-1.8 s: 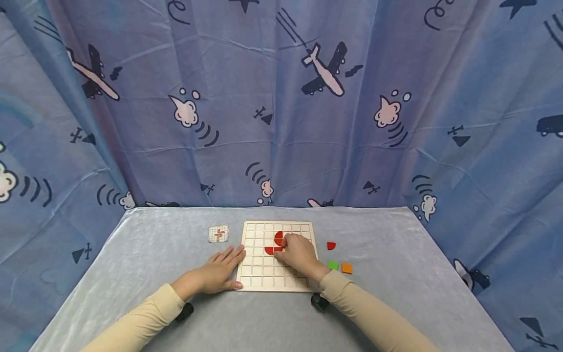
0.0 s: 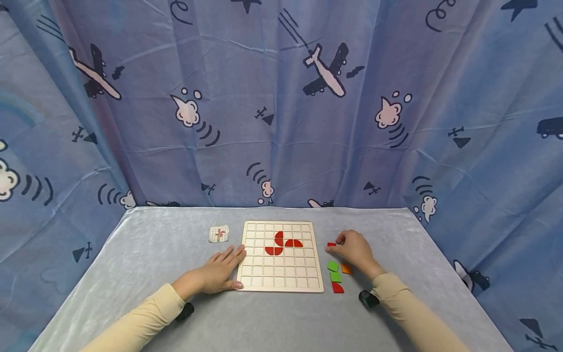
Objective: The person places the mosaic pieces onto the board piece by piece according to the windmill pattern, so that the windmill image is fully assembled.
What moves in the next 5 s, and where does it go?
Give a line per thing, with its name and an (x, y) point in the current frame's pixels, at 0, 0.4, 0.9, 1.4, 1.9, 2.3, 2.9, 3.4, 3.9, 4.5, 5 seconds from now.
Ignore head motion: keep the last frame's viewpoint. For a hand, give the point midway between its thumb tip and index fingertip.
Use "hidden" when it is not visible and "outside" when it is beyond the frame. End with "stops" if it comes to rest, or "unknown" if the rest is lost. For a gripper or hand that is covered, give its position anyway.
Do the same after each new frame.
red quarter-circle tile: (332, 245) (332, 246) (328, 246) (327, 245) (323, 244) (309, 246) (292, 250) stops
right hand: (342, 248) (341, 248) (337, 246) (334, 246) (330, 245) (316, 247) (299, 251) stops

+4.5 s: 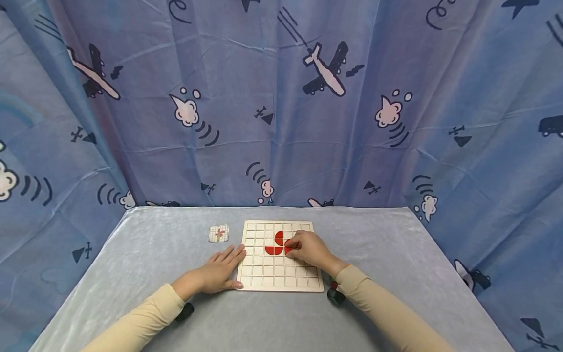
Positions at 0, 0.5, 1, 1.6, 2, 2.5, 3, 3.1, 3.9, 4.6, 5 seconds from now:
right hand: (295, 251) (295, 251) (295, 251) (312, 248) (336, 267) (345, 284) (347, 286) (347, 286) (347, 289) stops

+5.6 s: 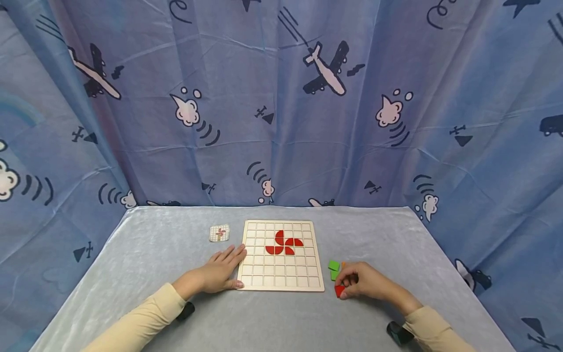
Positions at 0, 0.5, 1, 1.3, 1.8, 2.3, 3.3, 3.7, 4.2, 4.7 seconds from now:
red quarter-circle tile: (340, 290) (332, 283) (314, 274) (306, 269) (295, 261) (290, 259) stops
right hand: (347, 291) (339, 283) (321, 274) (312, 269) (301, 262) (296, 260) (297, 259) (298, 258) (303, 254) (329, 249)

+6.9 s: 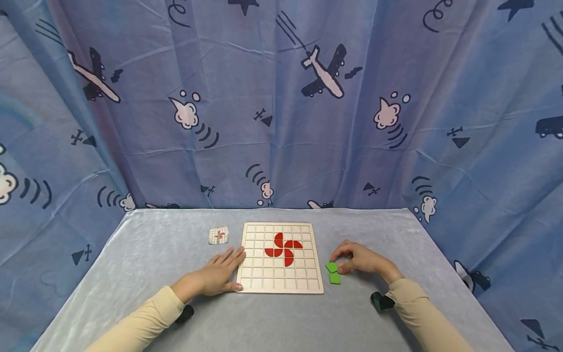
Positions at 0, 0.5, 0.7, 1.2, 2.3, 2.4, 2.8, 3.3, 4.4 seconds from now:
green square tile: (332, 267) (332, 266) (332, 266) (332, 266) (328, 260) (325, 259) (315, 259) (301, 260) (281, 260)
right hand: (344, 266) (344, 266) (344, 266) (343, 266) (339, 259) (337, 259) (325, 259) (313, 259) (294, 260)

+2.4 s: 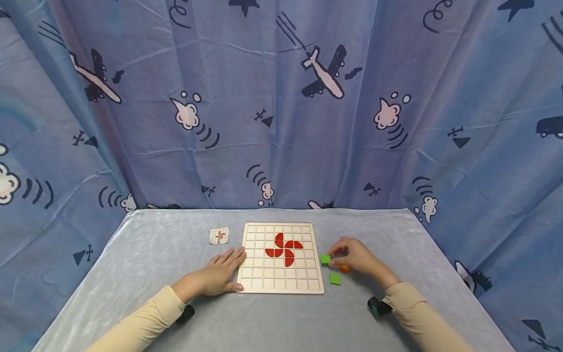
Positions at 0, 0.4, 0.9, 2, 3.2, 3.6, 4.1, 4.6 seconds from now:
green square tile: (325, 259) (315, 259) (302, 260) (282, 260) stops
right hand: (337, 259) (326, 259) (313, 259) (294, 260) stops

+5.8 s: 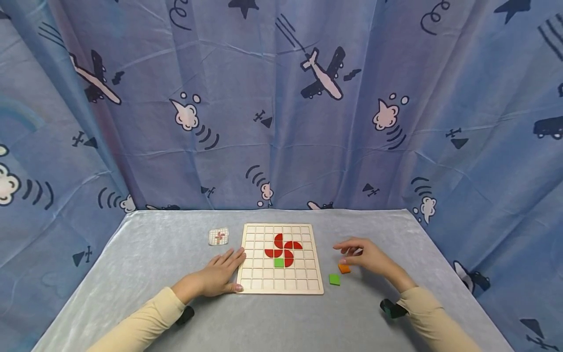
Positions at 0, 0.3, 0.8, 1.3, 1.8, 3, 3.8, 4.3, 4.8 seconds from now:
orange square tile: (345, 268) (345, 268) (345, 269) (345, 268) (345, 268) (333, 265) (300, 268) (283, 271) (279, 272)
right hand: (346, 254) (354, 261) (355, 267) (356, 268) (355, 267) (344, 264) (311, 268) (294, 271) (291, 272)

